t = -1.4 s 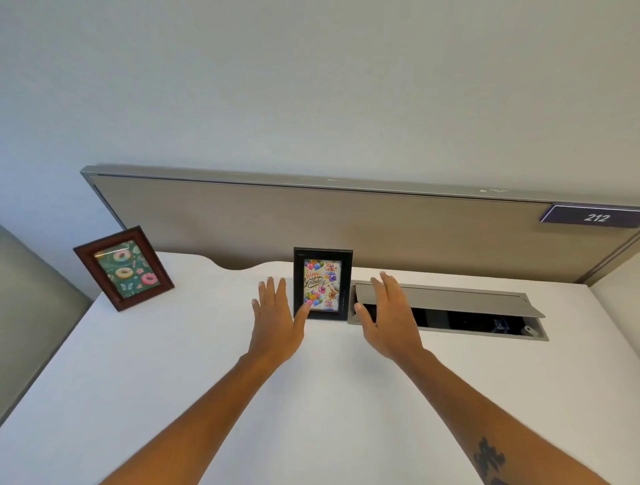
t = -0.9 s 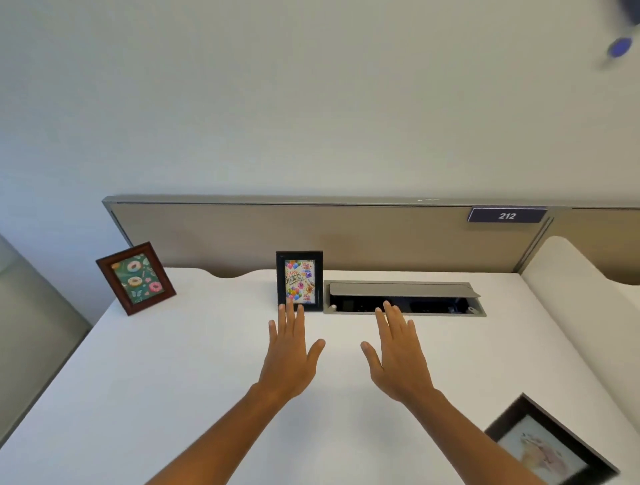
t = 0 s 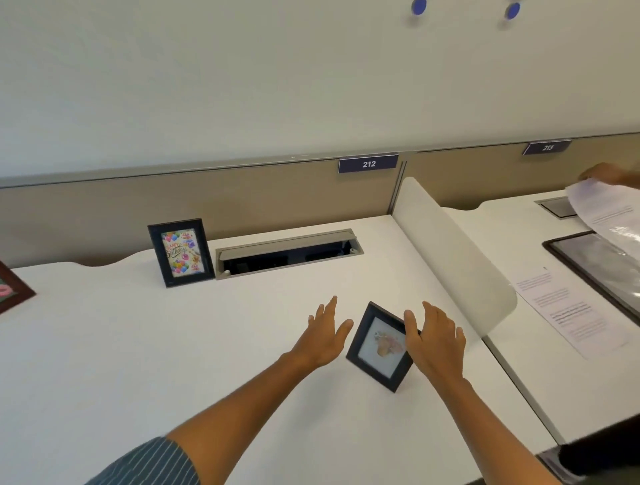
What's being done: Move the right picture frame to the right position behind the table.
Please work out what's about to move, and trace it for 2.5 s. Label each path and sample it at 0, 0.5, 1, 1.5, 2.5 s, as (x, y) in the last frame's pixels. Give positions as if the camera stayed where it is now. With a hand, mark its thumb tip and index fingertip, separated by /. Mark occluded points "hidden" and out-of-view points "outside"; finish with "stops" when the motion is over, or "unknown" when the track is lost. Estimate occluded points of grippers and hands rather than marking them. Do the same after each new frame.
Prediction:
black picture frame with flower bouquet print: (384, 346) (386, 345) (386, 342) (393, 290) (390, 220)
left hand: (350, 321)/(335, 297) (360, 315)/(362, 312) (360, 314)/(367, 322) (368, 292)/(370, 266) (363, 234)/(370, 209)
right hand: (409, 315)/(425, 308) (420, 319)/(396, 338) (418, 315)/(395, 330) (418, 260)/(403, 279) (405, 196)/(398, 210)

